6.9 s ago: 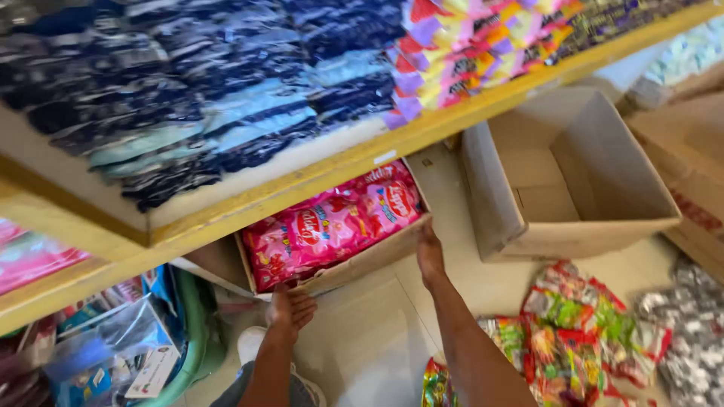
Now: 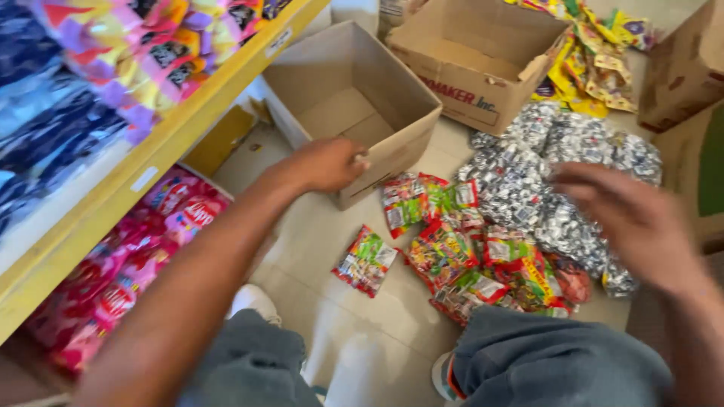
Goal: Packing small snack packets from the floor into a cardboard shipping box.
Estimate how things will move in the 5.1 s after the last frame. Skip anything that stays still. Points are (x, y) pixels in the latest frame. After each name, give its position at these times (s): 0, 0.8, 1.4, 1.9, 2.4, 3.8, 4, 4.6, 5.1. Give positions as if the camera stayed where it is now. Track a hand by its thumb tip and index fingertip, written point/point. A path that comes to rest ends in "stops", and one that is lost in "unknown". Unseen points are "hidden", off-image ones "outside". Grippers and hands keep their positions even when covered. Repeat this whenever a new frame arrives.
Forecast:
plain open cardboard box: (351, 110) (336, 96) (341, 195) (343, 259) (383, 230) (368, 233) stops
red and green snack packet: (365, 261) (395, 266) (520, 212) (553, 219) (538, 205) (398, 222) (400, 216) (394, 224) (394, 224)
left hand: (357, 172)/(353, 164) (350, 176)/(349, 174) (341, 297)/(339, 292) (327, 390)/(332, 379) (400, 322)/(406, 305) (388, 233)/(377, 221) (386, 232)/(377, 224) (473, 179)/(470, 169) (525, 282)/(521, 282)
right hand: (578, 200)/(565, 180) (391, 263)/(392, 250) (521, 194)/(532, 178) (556, 201)/(554, 197) (545, 183)/(543, 187) (407, 239)/(414, 225) (394, 226)/(396, 209) (510, 167)/(509, 165) (529, 268)/(543, 260)

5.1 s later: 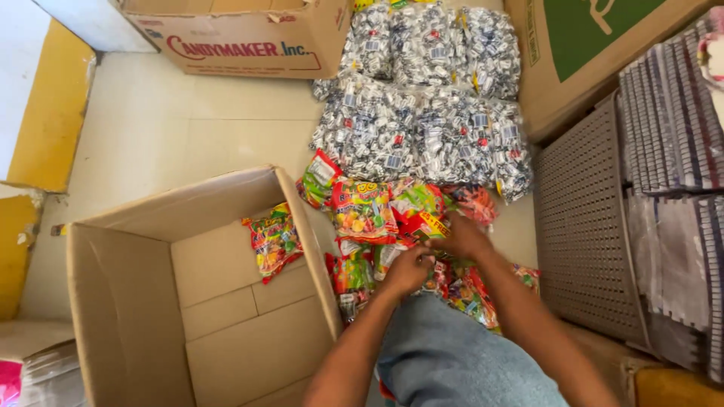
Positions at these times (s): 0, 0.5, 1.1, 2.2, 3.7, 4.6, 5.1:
red and green snack packet: (427, 228) (419, 235) (301, 219) (220, 270) (240, 263) stops
red and green snack packet: (416, 199) (416, 199) (416, 199) (416, 199) (416, 199) (419, 209) (275, 201)
left hand: (431, 257)/(428, 253) (423, 249)/(401, 230) (284, 226)/(294, 197) (239, 279)/(238, 284) (279, 240)/(277, 230) (398, 233)/(405, 238) (251, 250)/(255, 224)
right hand: (429, 237)/(444, 217) (437, 232)/(432, 222) (331, 167)/(334, 165) (256, 276)/(253, 250) (425, 145)/(425, 150) (432, 199)/(434, 203) (313, 188)/(317, 187)

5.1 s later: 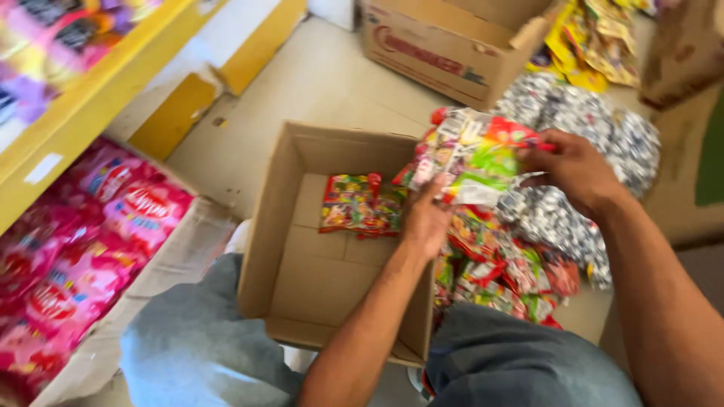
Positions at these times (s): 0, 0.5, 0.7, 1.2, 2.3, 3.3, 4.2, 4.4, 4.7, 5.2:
red and green snack packet: (469, 156) (318, 209) (316, 198) (317, 196) (321, 205) stops
red and green snack packet: (475, 232) (475, 232) (475, 232) (475, 232) (475, 232) (493, 236) (378, 213) (376, 214) (379, 211) (380, 209)
left hand: (440, 181)/(439, 167) (311, 217)/(310, 213) (308, 209)/(306, 204) (311, 211)/(305, 209) (473, 200)/(472, 194) (484, 235)/(481, 233) (354, 223)/(348, 219) (362, 230)/(354, 223) (367, 232)/(361, 224) (369, 228)/(361, 224)
right hand: (525, 154)/(523, 156) (353, 195)/(359, 194) (344, 181)/(349, 184) (311, 213)/(313, 189) (547, 166)/(544, 162) (510, 235)/(511, 232) (398, 205)/(412, 208) (396, 203)/(404, 202) (375, 224)/(378, 205) (372, 222)/(376, 198)

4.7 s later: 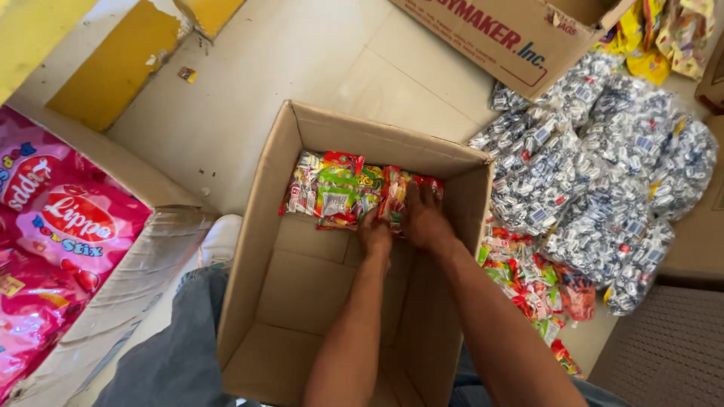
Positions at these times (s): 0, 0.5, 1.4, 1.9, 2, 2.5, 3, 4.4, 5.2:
red and green snack packet: (407, 199) (410, 199) (422, 221) stops
red and yellow snack packet: hidden hidden hidden (556, 352) (558, 353) (579, 353) (622, 268) (355, 197) (361, 205)
left hand: (387, 219)/(379, 207) (391, 217)/(380, 210) (615, 320)/(603, 284) (566, 350)/(560, 349) (561, 354)/(556, 352) (604, 383)/(579, 362) (654, 304)/(622, 271) (337, 224)/(314, 215) (373, 227)/(345, 212)
right hand: (404, 218)/(409, 193) (402, 218)/(408, 186) outside (614, 375)/(616, 374) (587, 379)/(603, 383) (618, 382)/(622, 383) outside (350, 232)/(356, 199) (429, 218)/(433, 187)

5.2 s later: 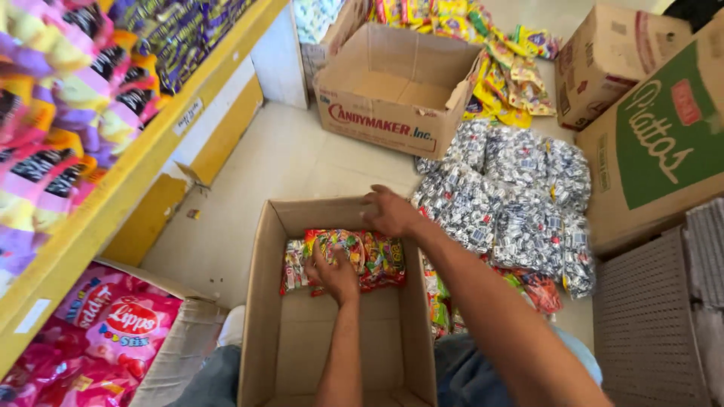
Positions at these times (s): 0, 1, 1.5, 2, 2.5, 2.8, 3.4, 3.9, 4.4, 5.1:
red and yellow snack packet: (520, 365) (520, 365) (506, 386) (552, 368) (441, 249) (395, 263) (345, 263) (317, 273) (308, 278) (311, 266)
left hand: (337, 247)/(314, 242) (532, 314)/(527, 307) (548, 363)/(537, 351) (591, 366)/(579, 333) (442, 264)/(442, 256) (356, 265)/(363, 266) (295, 273)/(277, 275) (295, 274)/(271, 286) (298, 282)/(275, 290) (315, 284)/(289, 294)
right hand: (364, 218)/(364, 201) (578, 327)/(576, 321) (557, 394)/(564, 401) (622, 364)/(625, 368) (490, 261)/(487, 228) (378, 262)/(382, 249) (299, 264)/(315, 264) (280, 262)/(296, 273) (285, 276)/(271, 254) (327, 255)/(315, 240)

